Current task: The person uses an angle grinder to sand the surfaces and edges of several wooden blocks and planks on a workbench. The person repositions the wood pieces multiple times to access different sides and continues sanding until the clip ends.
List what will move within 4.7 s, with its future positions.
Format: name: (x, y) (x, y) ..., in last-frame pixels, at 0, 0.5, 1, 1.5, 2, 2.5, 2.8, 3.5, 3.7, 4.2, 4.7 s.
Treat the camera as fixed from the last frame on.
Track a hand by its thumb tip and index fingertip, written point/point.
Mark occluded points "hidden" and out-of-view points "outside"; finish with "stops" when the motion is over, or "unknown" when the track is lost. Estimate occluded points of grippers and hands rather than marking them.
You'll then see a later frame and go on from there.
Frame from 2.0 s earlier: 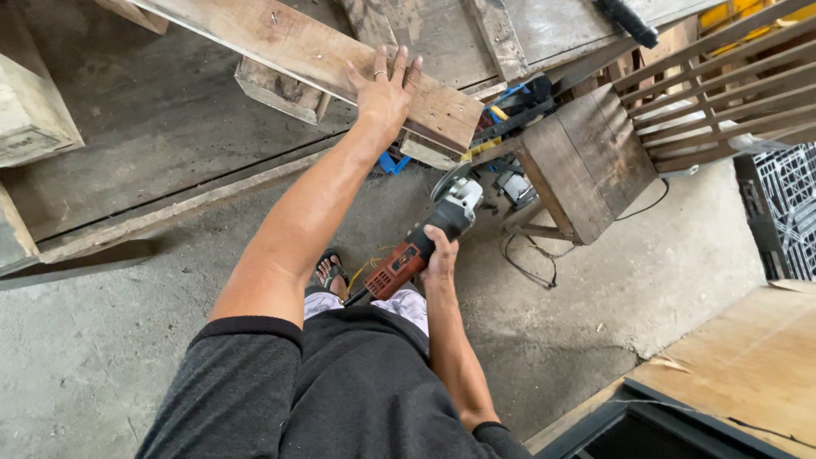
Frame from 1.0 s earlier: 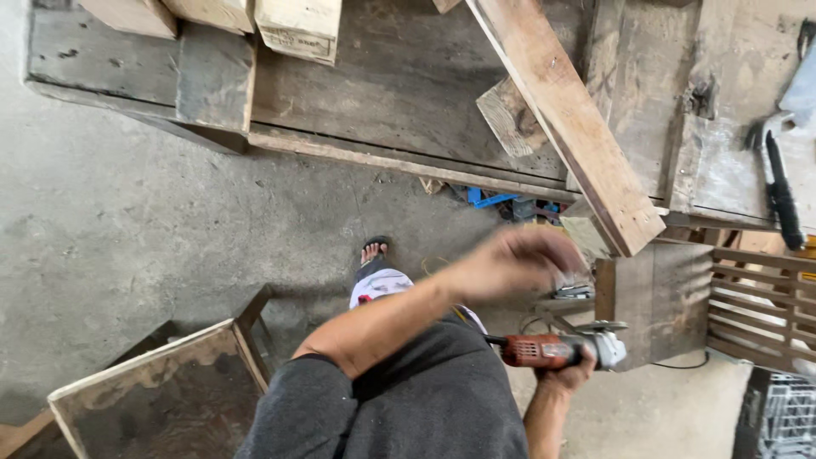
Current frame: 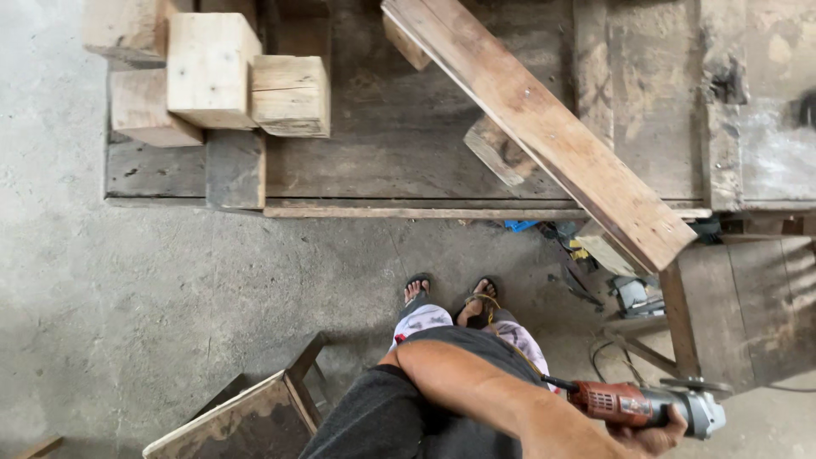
red and black angle grinder: (648, 408) (659, 422) (683, 406) (726, 362) (603, 308) (591, 295) (567, 295) (599, 293) (549, 293) (540, 286) (541, 285)
wooden plank with attached blocks: (533, 117) (512, 122) (471, 146) (515, 135) (501, 131) stops
right hand: (683, 396)/(658, 376) (696, 419)/(676, 395) (713, 401)/(695, 379) (707, 358)/(720, 333) (575, 310)/(613, 285) (562, 296)/(614, 273) (544, 296)/(599, 271) (562, 278)/(613, 271) (526, 289)/(579, 275) (518, 287)/(571, 274) (521, 284)/(573, 267)

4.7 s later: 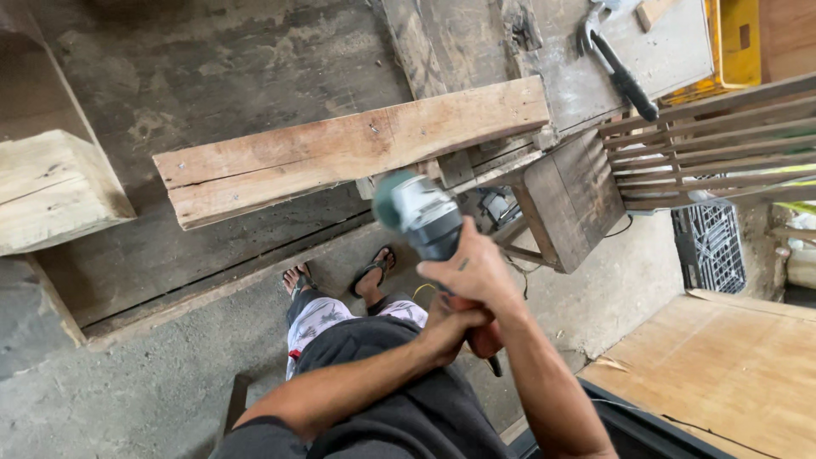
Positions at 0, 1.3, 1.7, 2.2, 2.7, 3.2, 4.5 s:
red and black angle grinder: (444, 256) (485, 238) (512, 222) (547, 203) (526, 209) (561, 186) (356, 241)
left hand: (490, 313)/(488, 292) (519, 291)/(519, 275) (550, 271)/(547, 254) (577, 254)/(575, 240) (560, 258)/(558, 242) (582, 240)/(577, 222) (427, 265)/(409, 222)
right hand: (429, 265)/(462, 227) (466, 247)/(496, 218) (497, 230)/(523, 201) (532, 207)/(557, 183) (512, 214)/(537, 186) (545, 189)/(569, 170) (353, 266)/(347, 205)

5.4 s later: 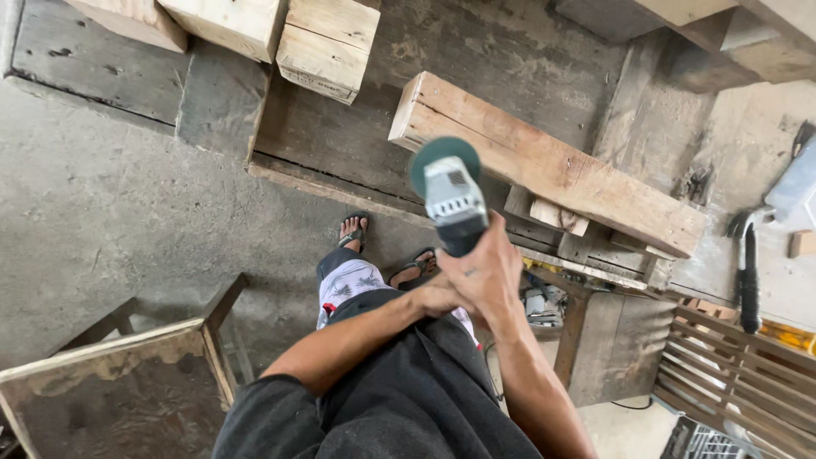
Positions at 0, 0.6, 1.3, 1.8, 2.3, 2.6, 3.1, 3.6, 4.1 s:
red and black angle grinder: (464, 240) (523, 284) (504, 266) (540, 279) (504, 256) (593, 309) (549, 251) (494, 224) (633, 288)
left hand: (479, 312)/(499, 279) (516, 354)/(528, 334) (493, 341)/(519, 321) (517, 344)/(532, 330) (498, 326)/(512, 311) (582, 373)/(595, 363) (552, 312)/(562, 296) (508, 299)/(523, 276) (632, 347)/(640, 335)
right hand: (442, 252)/(489, 215) (495, 283)/(546, 271) (478, 268)/(527, 256) (517, 270)/(565, 270) (487, 256)/(529, 249) (575, 296)/(617, 305) (525, 245)/(572, 237) (480, 228)/(523, 211) (611, 273)/(647, 283)

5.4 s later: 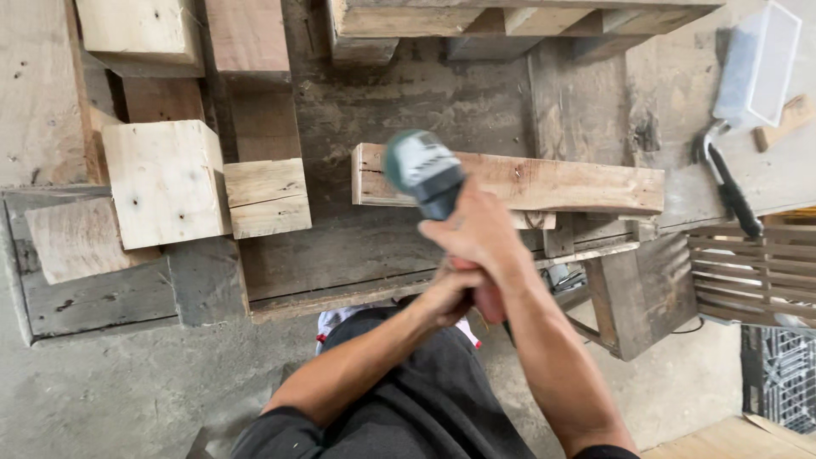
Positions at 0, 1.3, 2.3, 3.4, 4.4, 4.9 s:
red and black angle grinder: (449, 219) (600, 247) (504, 251) (562, 261) (642, 250) (644, 252)
left hand: (489, 278)/(496, 253) (605, 301)/(609, 283) (538, 319)/(543, 294) (598, 332)/(600, 310) (664, 311)/(669, 291) (658, 322)/(664, 300)
right hand: (431, 227)/(472, 189) (573, 237)/(617, 228) (496, 256)/(532, 233) (561, 271)/(588, 252) (627, 246)/(664, 230) (623, 252)/(663, 239)

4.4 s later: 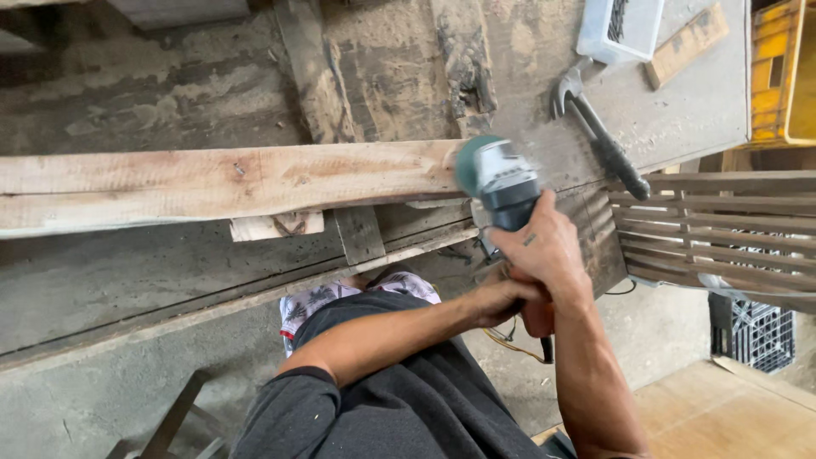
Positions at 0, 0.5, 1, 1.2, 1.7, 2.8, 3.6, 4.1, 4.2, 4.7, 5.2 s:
red and black angle grinder: (516, 229) (517, 232) (528, 226) (490, 205) (485, 194) (517, 181) (114, 197) (299, 189) (357, 183) (550, 185) (559, 267)
left hand: (543, 297)/(554, 271) (536, 310)/(550, 281) (546, 293)/(557, 266) (522, 268)/(529, 247) (515, 257)/(522, 229) (560, 216)/(564, 206) (162, 216)/(199, 193) (335, 215)/(352, 198) (398, 211)/(406, 195) (592, 207)/(599, 209) (523, 323)/(519, 287)
right hand: (489, 229)/(535, 204) (484, 238)/(532, 216) (499, 225)/(548, 206) (473, 208)/(515, 183) (455, 202)/(502, 173) (477, 165)/(505, 156) (66, 215)/(127, 178) (252, 186)/(293, 172) (318, 177)/(346, 166) (517, 161)/(542, 165) (556, 262)/(564, 248)

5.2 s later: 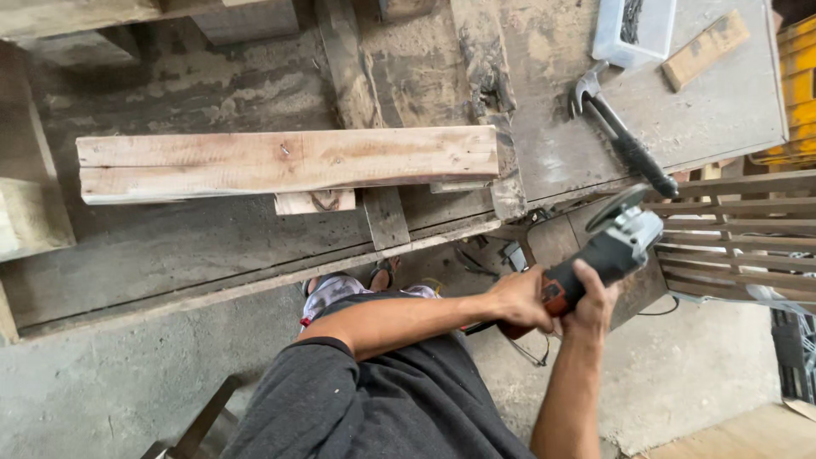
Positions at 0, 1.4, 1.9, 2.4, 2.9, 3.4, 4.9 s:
red and black angle grinder: (587, 270) (571, 214) (538, 212) (547, 210) (556, 208) (553, 181) hidden
wooden plank with attached blocks: (288, 161) (288, 161) (288, 161) (288, 161) (288, 161) (288, 161) (312, 155)
left hand: (548, 328)/(545, 292) (535, 273)/(532, 257) (525, 256)/(517, 227) (540, 249)/(525, 214) (553, 280)/(549, 253) (406, 287)/(398, 258) (315, 172)/(308, 151)
right hand: (582, 264)/(591, 252) (569, 191)/(561, 183) unknown

